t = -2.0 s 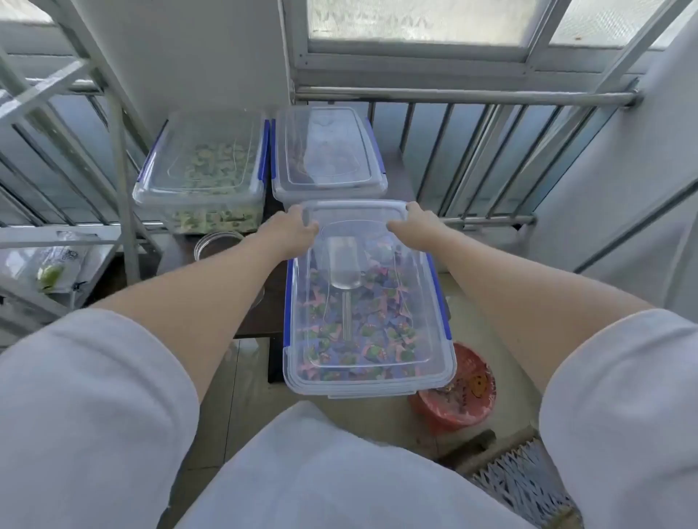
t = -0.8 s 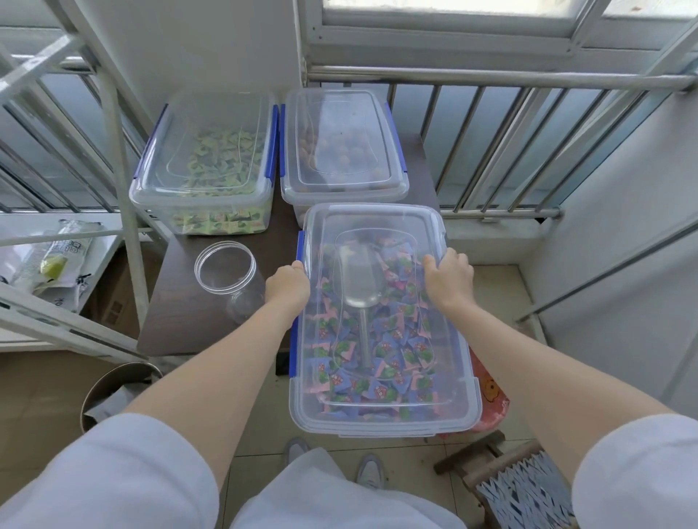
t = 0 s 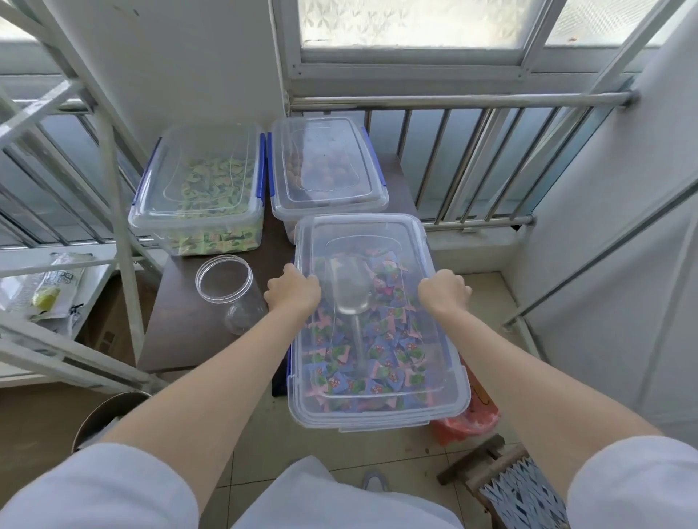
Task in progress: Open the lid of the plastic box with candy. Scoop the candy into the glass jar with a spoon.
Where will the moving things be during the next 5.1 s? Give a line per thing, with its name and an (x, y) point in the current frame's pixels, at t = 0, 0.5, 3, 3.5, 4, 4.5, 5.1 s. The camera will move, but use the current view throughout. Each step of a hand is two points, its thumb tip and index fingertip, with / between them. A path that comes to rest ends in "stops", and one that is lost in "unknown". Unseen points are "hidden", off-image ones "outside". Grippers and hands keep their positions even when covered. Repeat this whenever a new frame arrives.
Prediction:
clear plastic box lid: (371, 313) (350, 229) (298, 173) stops
clear glass jar: (231, 292) (231, 292) (266, 281) (274, 279) (263, 287) (262, 290) (257, 294)
metal scoop: (352, 294) (352, 294) (347, 271) (381, 272) (305, 247) (316, 244) (315, 227)
left hand: (306, 276)/(292, 274) (267, 200)/(247, 192) (286, 297)/(264, 256) (286, 302)/(276, 256) (279, 309)/(273, 257) (281, 309)/(270, 259) (274, 311)/(257, 264)
right hand: (433, 285)/(431, 291) (428, 247)/(412, 228) (362, 288)/(365, 295) (399, 292)/(407, 305) (328, 229)/(347, 224) (355, 221)/(370, 218) (357, 213)/(374, 217)

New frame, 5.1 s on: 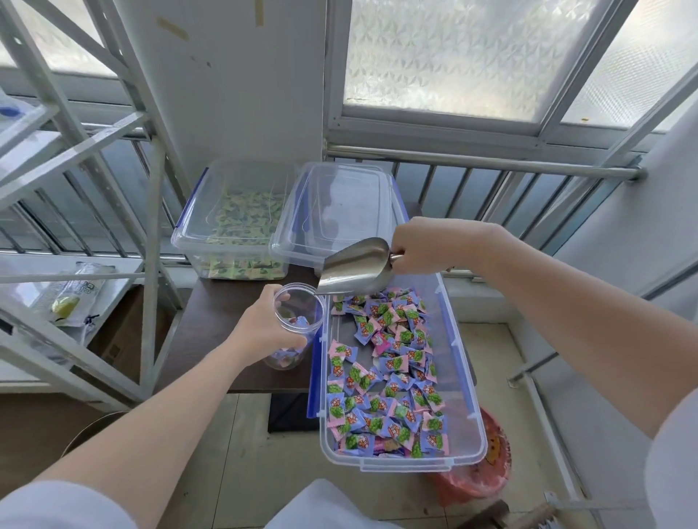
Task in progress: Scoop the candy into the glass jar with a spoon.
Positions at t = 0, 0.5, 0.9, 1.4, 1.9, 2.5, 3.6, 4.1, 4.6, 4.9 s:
clear glass jar: (292, 324) (299, 327) (299, 322) (302, 313) (304, 312) (302, 311) (303, 322) stops
metal scoop: (360, 267) (424, 390) (401, 326) (398, 312) (400, 315) (338, 279) (393, 362) (368, 313) (374, 307) (388, 312)
left hand: (304, 343)/(292, 295) (310, 343)/(298, 300) (309, 339)/(298, 296) (312, 329)/(302, 289) (314, 332)/(305, 288) (310, 336)/(307, 284) (316, 339)/(303, 293) stops
right hand: (399, 258)/(417, 264) (443, 381)/(460, 391) (424, 341)/(422, 354) (418, 334)/(417, 337) (414, 337)/(421, 349) (366, 268)/(383, 259) (413, 355)/(427, 364) (385, 334)/(384, 340) (394, 328)/(402, 336) (413, 332)/(421, 345)

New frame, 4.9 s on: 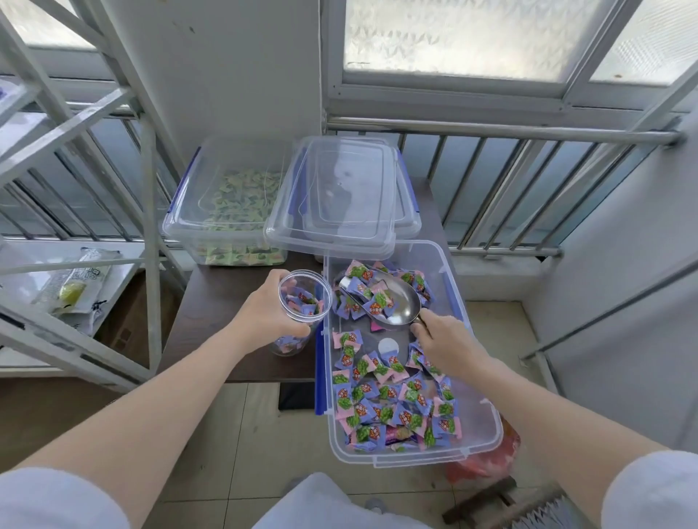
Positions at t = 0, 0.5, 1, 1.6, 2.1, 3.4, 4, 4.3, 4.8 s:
clear glass jar: (300, 311) (299, 311) (283, 318) (296, 313) (300, 297) (293, 319) (291, 315) stops
metal scoop: (389, 300) (344, 278) (382, 264) (422, 348) (415, 290) (355, 275) (368, 270) (387, 280) (388, 270)
left hand: (312, 331)/(300, 281) (313, 333)/(302, 277) (298, 334)/(282, 285) (310, 332)/(294, 281) (312, 320)/(297, 271) (318, 330)/(304, 276) (311, 330)/(302, 277) (308, 331)/(296, 275) (315, 323)/(288, 268)
right hand: (416, 322)/(425, 335) (390, 265)/(405, 272) (427, 256)/(452, 268) (447, 349)/(449, 365) (422, 321)/(426, 323) (395, 270)/(414, 281) (409, 255)/(429, 269) (427, 281)/(439, 298) (428, 280)/(439, 297)

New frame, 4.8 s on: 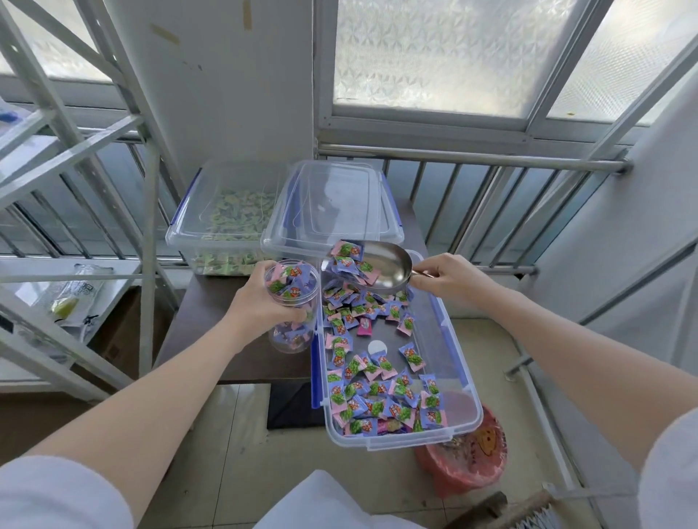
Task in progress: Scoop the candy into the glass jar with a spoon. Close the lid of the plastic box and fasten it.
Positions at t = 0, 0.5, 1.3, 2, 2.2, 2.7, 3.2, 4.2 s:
clear plastic box lid: (326, 210) (326, 210) (326, 210) (325, 202) (332, 201) (344, 196) (395, 272) (383, 339)
clear glass jar: (291, 303) (276, 315) (279, 307) stops
metal scoop: (374, 267) (369, 269) (366, 318) (364, 331) stops
left hand: (309, 316)/(285, 268) (290, 324)/(258, 287) (287, 271)/(288, 262) (279, 262)/(279, 254) (262, 238)/(259, 237) (283, 169)/(283, 180) (337, 245)/(334, 246) (336, 316)/(310, 325)
right hand: (409, 277)/(418, 291) (397, 283)/(405, 299) (387, 328)/(400, 340) (361, 220)/(360, 236) (362, 217)/(359, 220) (406, 222)/(402, 211) (456, 244)/(449, 247) (428, 309)/(441, 314)

